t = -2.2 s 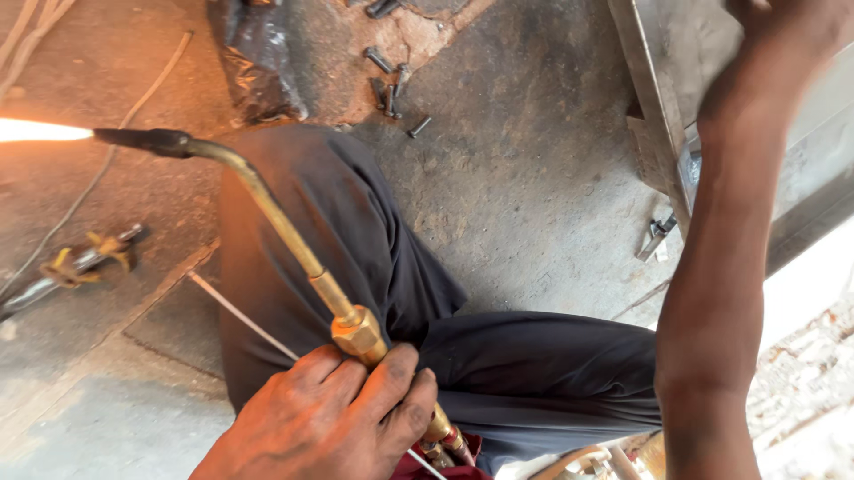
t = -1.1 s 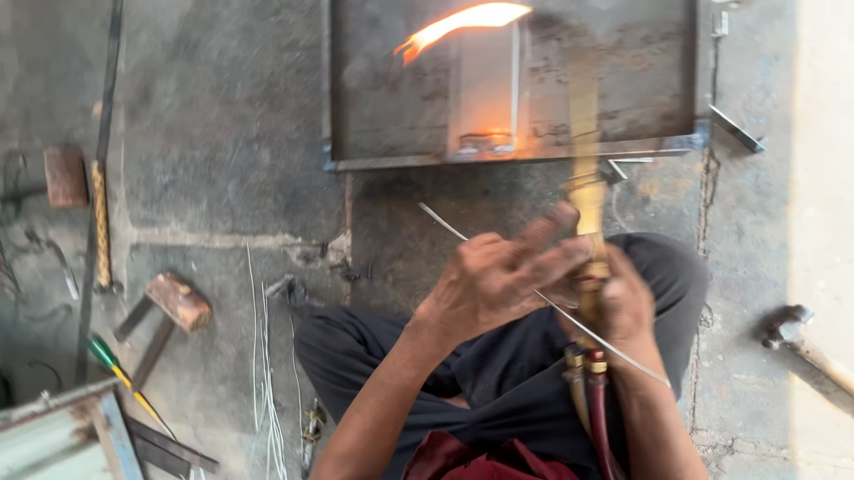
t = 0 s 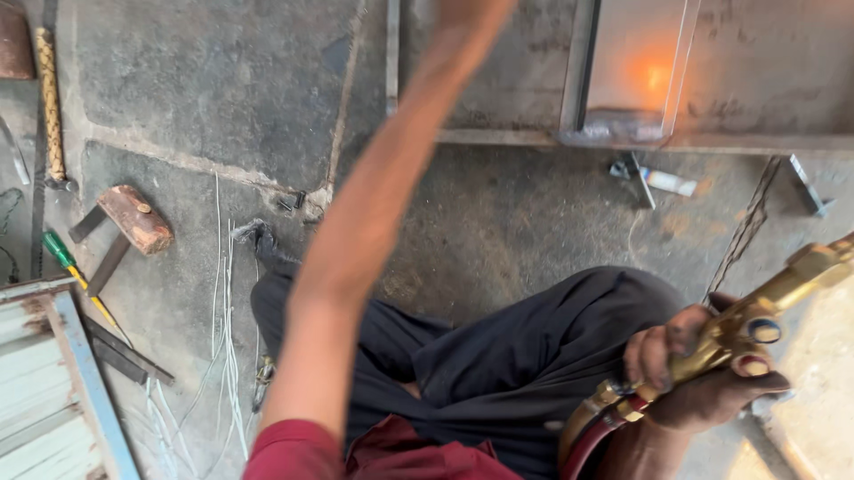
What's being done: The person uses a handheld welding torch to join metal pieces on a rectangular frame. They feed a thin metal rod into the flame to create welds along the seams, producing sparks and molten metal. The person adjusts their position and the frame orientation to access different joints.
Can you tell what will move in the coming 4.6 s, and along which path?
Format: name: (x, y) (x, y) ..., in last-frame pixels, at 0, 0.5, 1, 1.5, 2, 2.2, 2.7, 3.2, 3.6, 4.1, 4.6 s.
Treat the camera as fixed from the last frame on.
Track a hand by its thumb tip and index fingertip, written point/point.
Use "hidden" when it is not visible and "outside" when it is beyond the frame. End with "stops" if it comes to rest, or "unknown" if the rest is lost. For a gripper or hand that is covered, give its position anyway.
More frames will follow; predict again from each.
brass welding torch: (810, 267) (445, 313) (441, 308) (445, 304) (440, 309) (439, 311) (443, 309) (440, 301) (449, 279) (442, 264) (435, 268)
thin metal filler rod: (432, 307) (425, 373) (431, 359) (439, 355) (432, 356) (430, 357) (429, 361) (432, 349) (298, 297) (287, 232) (294, 224)
rectangular steel frame with centre brace: (505, 73) (470, 115) stops
right hand: (790, 386)/(714, 303) (522, 376)/(468, 372) (511, 353)/(461, 360) (514, 352)/(462, 357) (510, 358)/(461, 370) (507, 361)/(460, 369) (503, 357)/(466, 369) (478, 354)/(460, 362) (470, 347)/(452, 326) (456, 329)/(451, 316) (450, 332)/(444, 318)

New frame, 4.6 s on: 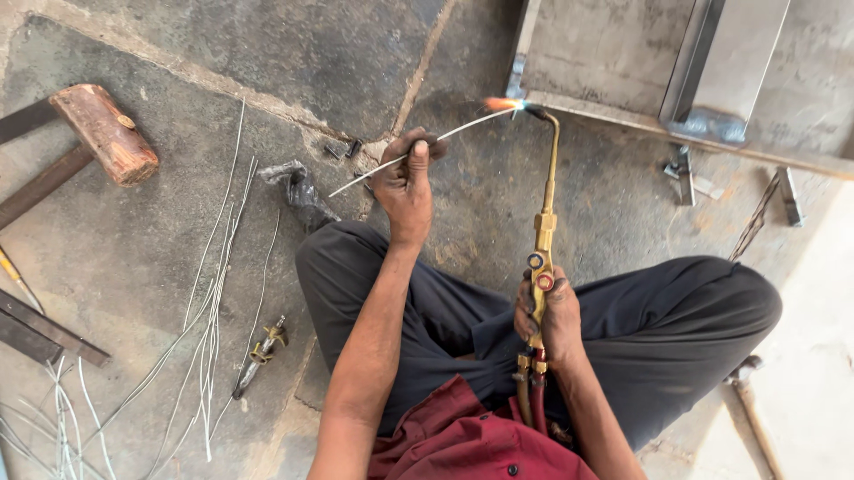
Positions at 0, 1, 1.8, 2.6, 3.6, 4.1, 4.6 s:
thin metal filler rod: (420, 148) (402, 142) (422, 144) stops
left hand: (419, 148)/(421, 134) (396, 144)/(401, 132) (424, 142)/(428, 130) stops

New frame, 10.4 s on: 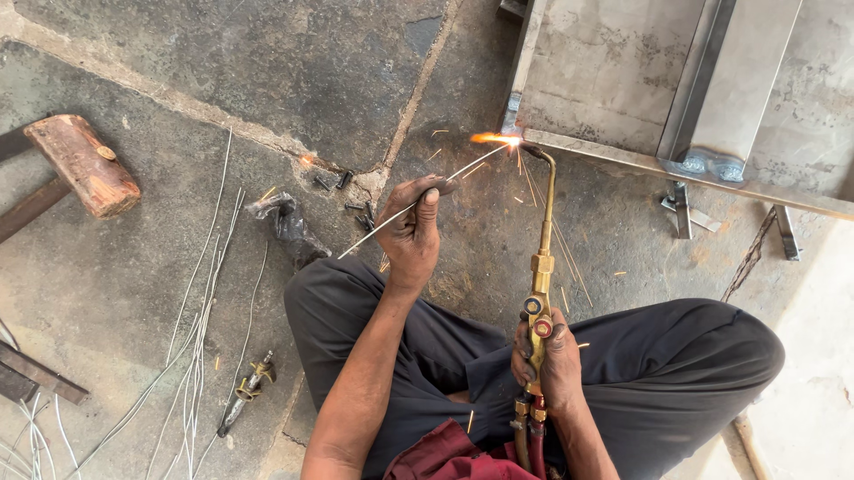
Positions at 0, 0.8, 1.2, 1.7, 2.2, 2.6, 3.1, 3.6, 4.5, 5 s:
left hand: (434, 196)/(435, 182) (438, 197)/(438, 183) (441, 197)/(442, 183) (428, 196)/(430, 182) (424, 189)/(429, 177) (421, 189)/(424, 176) (422, 187)/(427, 175) (418, 185)/(425, 175) (410, 182)/(415, 172) (407, 183)/(414, 173)

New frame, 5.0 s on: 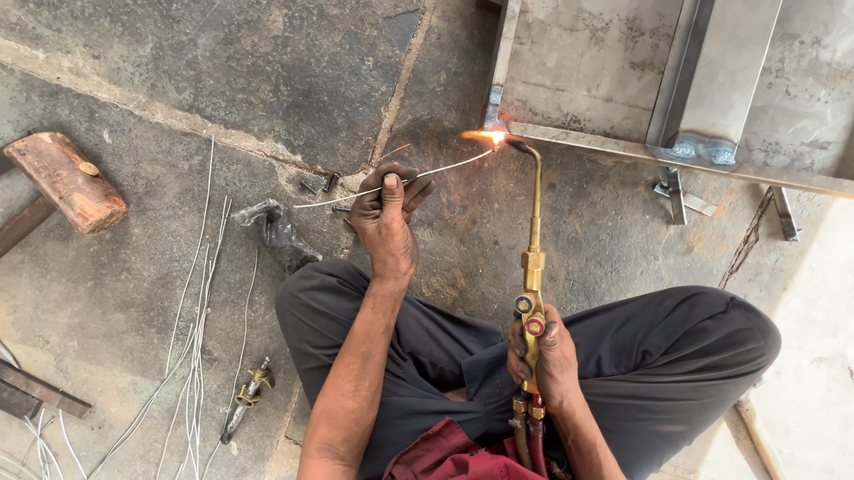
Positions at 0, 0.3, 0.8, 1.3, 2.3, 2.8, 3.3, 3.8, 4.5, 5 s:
brass welding torch: (532, 261) (533, 260) (625, 242) (592, 273) (561, 244) (556, 235) stops
thin metal filler rod: (395, 184) (395, 185) (346, 180) (396, 204) (420, 193) (424, 192) (418, 189) stops
left hand: (392, 178)/(399, 168) (392, 178)/(398, 168) (344, 180)/(347, 173) (387, 208)/(384, 197) (428, 192)/(416, 195) (432, 192)/(420, 193) (427, 189)/(413, 190) stops
right hand: (555, 324)/(521, 316) (559, 321)/(524, 313) (669, 314)/(614, 307) (602, 350)/(561, 348) (558, 302)/(556, 296) (554, 287)/(553, 286) (561, 287)/(557, 288) (560, 287)/(557, 288) (561, 291)/(556, 291) (554, 289)/(551, 292)

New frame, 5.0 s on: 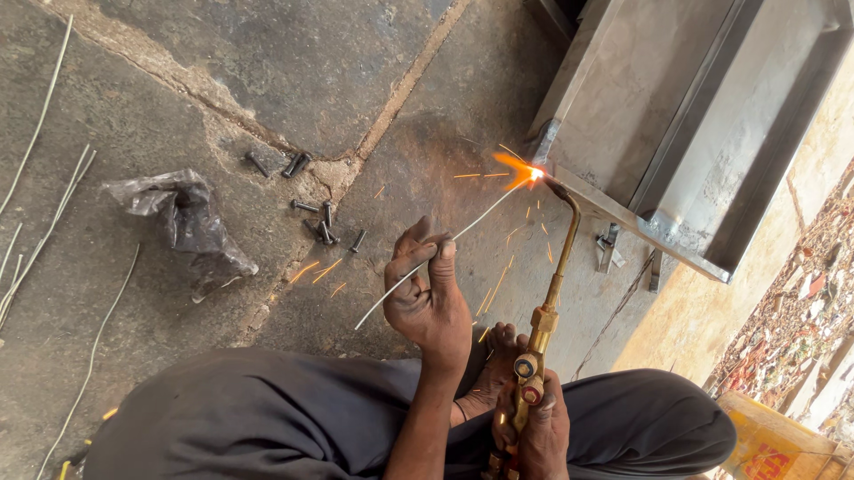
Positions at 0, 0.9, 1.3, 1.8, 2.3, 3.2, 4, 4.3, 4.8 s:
brass welding torch: (543, 320) (537, 321) (534, 322) (532, 326) (521, 315) (507, 309) outside (611, 402) (555, 354)
thin metal filler rod: (435, 252) (432, 252) (432, 250) (422, 255) (417, 265) (371, 255) (685, 248) (747, 246) hidden
rectangular steel frame with centre brace: (714, 115) (714, 115) (714, 115) (714, 115) (714, 115) (714, 115) (714, 115) (714, 115) (634, 103)
left hand: (448, 250)/(437, 250) (444, 248)/(435, 247) (444, 246)/(433, 245) (433, 252)/(423, 252) (416, 270)/(399, 269) (360, 265)/(356, 260) (793, 254)/(741, 247) (752, 265)/(734, 229) (720, 210)/(755, 164)
right hand: (551, 389)/(517, 372) (544, 389)/(511, 371) (541, 390)/(509, 370) (543, 396)/(508, 379) (543, 385)/(503, 376) (519, 383)/(477, 370) outside (598, 422)/(574, 393) (549, 342)/(531, 326)

